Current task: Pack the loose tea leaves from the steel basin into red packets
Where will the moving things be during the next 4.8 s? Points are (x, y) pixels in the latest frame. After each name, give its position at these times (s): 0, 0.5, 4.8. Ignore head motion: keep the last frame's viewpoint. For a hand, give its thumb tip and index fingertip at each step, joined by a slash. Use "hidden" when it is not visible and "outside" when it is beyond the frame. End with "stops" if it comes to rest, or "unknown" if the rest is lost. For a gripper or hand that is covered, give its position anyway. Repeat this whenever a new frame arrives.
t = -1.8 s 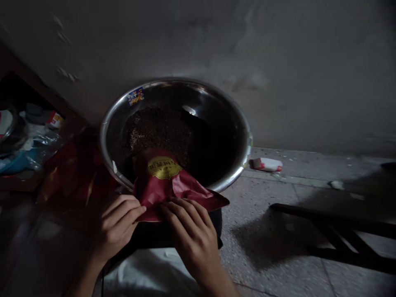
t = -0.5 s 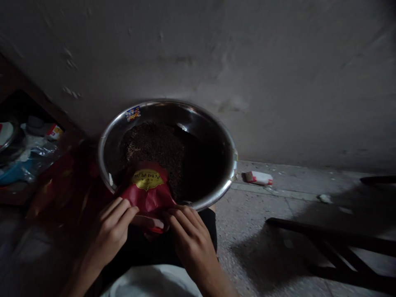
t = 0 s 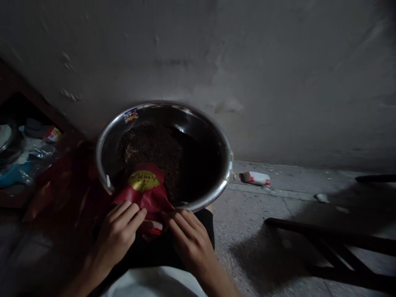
red foil tea packet with gold label: (144, 196) (141, 198) (223, 214)
right hand: (174, 224)/(160, 219) (181, 226)/(165, 219) (156, 231)/(147, 204)

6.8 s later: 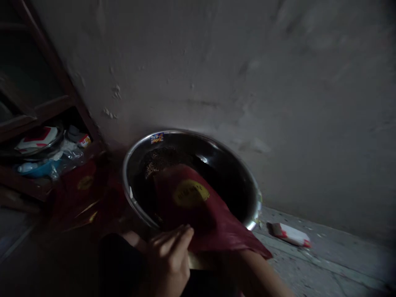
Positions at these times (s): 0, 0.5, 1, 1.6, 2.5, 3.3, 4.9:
red foil tea packet with gold label: (201, 210) (214, 217) (166, 155) (139, 147) (147, 148) (172, 165) (177, 164)
left hand: (180, 241)/(198, 227) (195, 258)/(214, 241) (145, 172)/(147, 165) (125, 165)/(126, 164) (130, 162)/(131, 161) (153, 168)/(154, 157) (167, 181)/(174, 174)

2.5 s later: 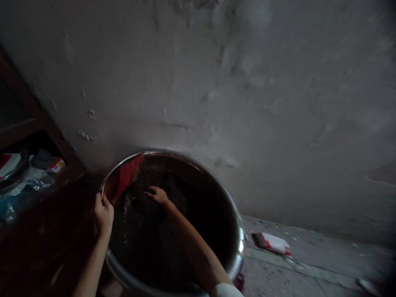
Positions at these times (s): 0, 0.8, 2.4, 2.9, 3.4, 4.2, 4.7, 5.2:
red foil tea packet with gold label: (124, 177) (151, 196) (158, 192) (158, 194) (159, 196) (157, 195) (158, 202) (157, 202)
left hand: (104, 196)/(106, 195) (131, 200)/(132, 188) (149, 213)/(156, 204) (148, 207)/(153, 201) (146, 206)/(151, 200) (146, 204)/(150, 200) (143, 204)/(148, 200) (140, 202)/(145, 198)
right hand: (146, 192)/(147, 190) (146, 251)/(149, 219) unknown

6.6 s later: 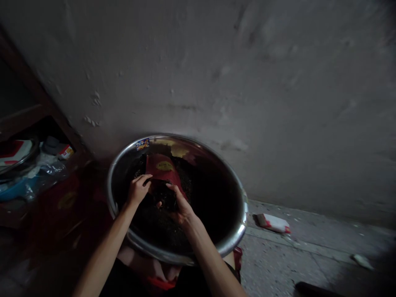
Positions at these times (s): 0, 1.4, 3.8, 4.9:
left hand: (148, 180)/(153, 176) (152, 180)/(157, 177) (148, 214)/(158, 205) unknown

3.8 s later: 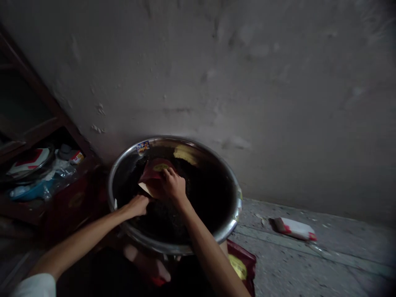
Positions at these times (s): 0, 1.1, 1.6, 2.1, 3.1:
red foil tea packet with gold label: (156, 177) (159, 172) (159, 176) (160, 177) (164, 171)

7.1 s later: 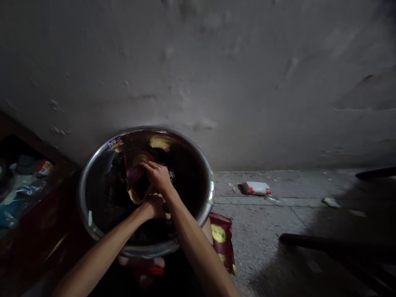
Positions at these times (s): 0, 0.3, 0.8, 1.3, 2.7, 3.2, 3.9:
left hand: (169, 215)/(168, 204) (164, 224)/(169, 208) unknown
right hand: (145, 170)/(140, 165) (143, 172)/(139, 166) (143, 174)/(137, 167) (142, 174)/(137, 167) (141, 172)/(137, 167) (141, 173)/(136, 167) (145, 176)/(146, 175)

